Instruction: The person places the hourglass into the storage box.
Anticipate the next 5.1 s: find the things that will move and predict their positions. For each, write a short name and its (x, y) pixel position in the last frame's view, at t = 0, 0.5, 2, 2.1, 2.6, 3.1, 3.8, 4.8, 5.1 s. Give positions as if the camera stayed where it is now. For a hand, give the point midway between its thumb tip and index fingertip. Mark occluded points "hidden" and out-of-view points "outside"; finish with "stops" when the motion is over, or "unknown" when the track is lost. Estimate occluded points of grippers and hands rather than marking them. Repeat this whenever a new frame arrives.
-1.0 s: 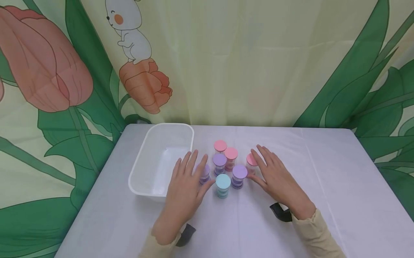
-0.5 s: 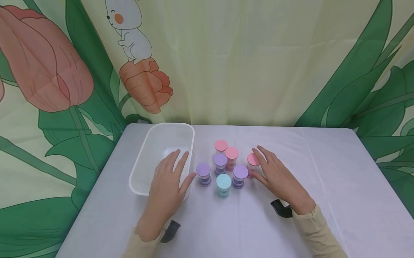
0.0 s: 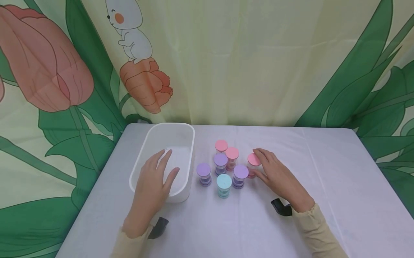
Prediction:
pink hourglass: (253, 165) (253, 165) (253, 164) (253, 165) (255, 156) (253, 147) (242, 137) (215, 129) (208, 127)
left hand: (176, 161) (163, 159) (139, 157) stops
right hand: (256, 163) (255, 162) (255, 162) (255, 162) (259, 153) (258, 145) (246, 134) (217, 126) (209, 124)

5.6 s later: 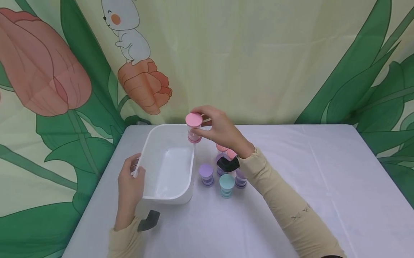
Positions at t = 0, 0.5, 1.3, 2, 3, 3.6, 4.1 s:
pink hourglass: (194, 128) (183, 130) (174, 135) (172, 139) (168, 149) stops
right hand: (193, 124) (181, 126) (170, 130) (167, 134) (167, 145) (164, 144) (165, 140)

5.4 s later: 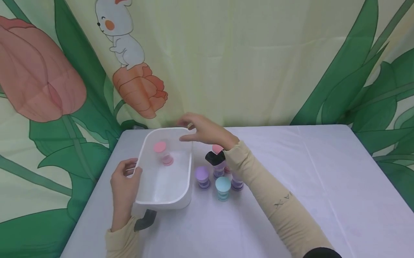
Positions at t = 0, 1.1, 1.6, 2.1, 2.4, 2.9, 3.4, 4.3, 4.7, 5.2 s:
pink hourglass: (218, 150) (218, 150) (218, 150) (218, 150) (218, 151) (219, 151) (218, 147) (211, 140) (207, 138) (202, 135)
right hand: (180, 134) (210, 140) (216, 145) (218, 149) (218, 149) (219, 149) (219, 144) (213, 135) (208, 133) (204, 129)

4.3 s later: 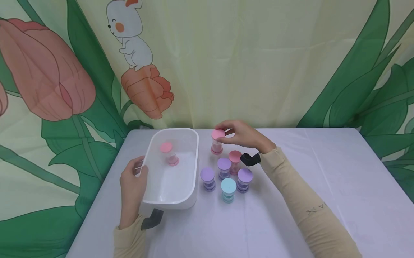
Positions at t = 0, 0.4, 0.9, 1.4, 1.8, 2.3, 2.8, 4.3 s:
pink hourglass: (217, 141) (214, 139) (209, 136) (206, 134) (206, 131) (197, 131) (189, 132) (179, 142)
right hand: (219, 136) (215, 134) (211, 130) (206, 128) (205, 125) (196, 124) (187, 125) (176, 136)

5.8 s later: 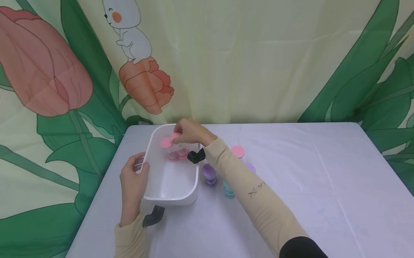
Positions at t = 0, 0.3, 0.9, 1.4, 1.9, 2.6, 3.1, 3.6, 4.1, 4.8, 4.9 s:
right hand: (176, 140) (177, 142) (181, 142) (179, 138) (182, 134) (196, 130) (209, 129) (218, 132) (228, 138) (233, 148) (234, 149)

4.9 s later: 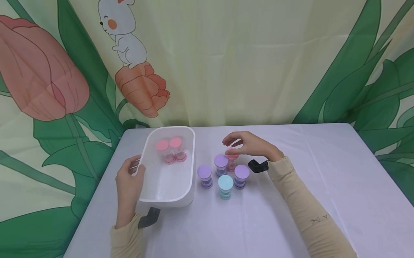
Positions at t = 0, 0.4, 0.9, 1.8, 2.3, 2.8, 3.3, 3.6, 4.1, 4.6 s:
pink hourglass: (232, 160) (232, 160) (232, 160) (232, 157) (230, 152) (226, 146) (222, 144) (220, 142) (218, 141) (208, 139)
right hand: (227, 150) (230, 154) (232, 157) (231, 152) (228, 147) (224, 143) (221, 139) (219, 137) (213, 134) (202, 133)

